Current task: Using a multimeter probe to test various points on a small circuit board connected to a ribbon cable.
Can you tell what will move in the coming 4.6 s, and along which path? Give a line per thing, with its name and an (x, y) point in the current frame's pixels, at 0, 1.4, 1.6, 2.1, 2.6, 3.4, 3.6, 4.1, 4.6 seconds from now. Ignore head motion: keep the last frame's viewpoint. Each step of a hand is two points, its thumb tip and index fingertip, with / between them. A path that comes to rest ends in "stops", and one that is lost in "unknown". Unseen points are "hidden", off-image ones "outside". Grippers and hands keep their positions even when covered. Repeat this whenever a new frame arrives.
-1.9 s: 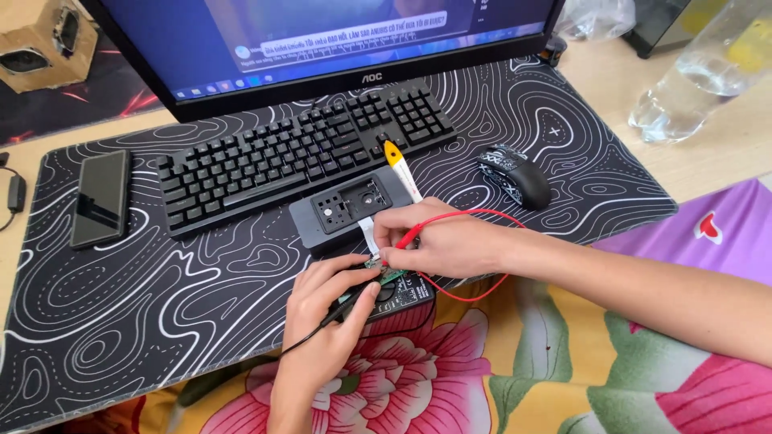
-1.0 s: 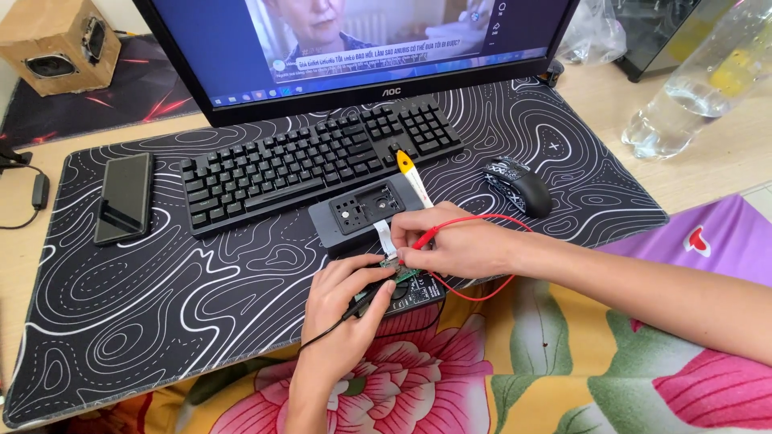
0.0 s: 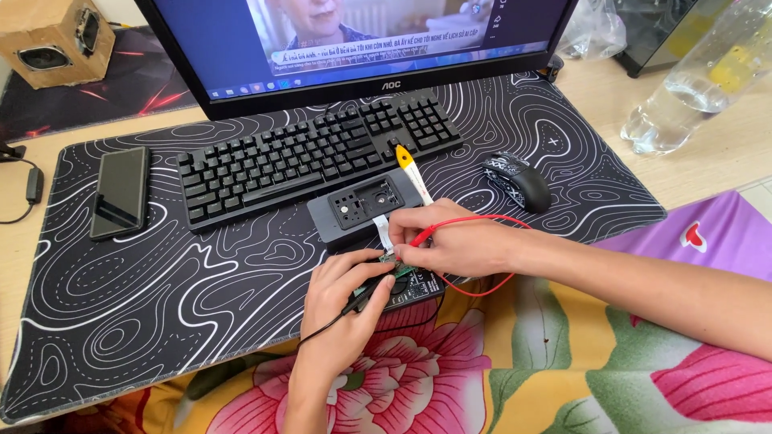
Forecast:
right hand: (400, 252)/(406, 254) (400, 251)/(406, 255) (398, 251)/(407, 255) (396, 252)/(404, 256) (390, 249)/(416, 251) (392, 249)/(421, 249) (392, 249)/(420, 250) (397, 253)/(407, 255) (397, 252)/(405, 260)

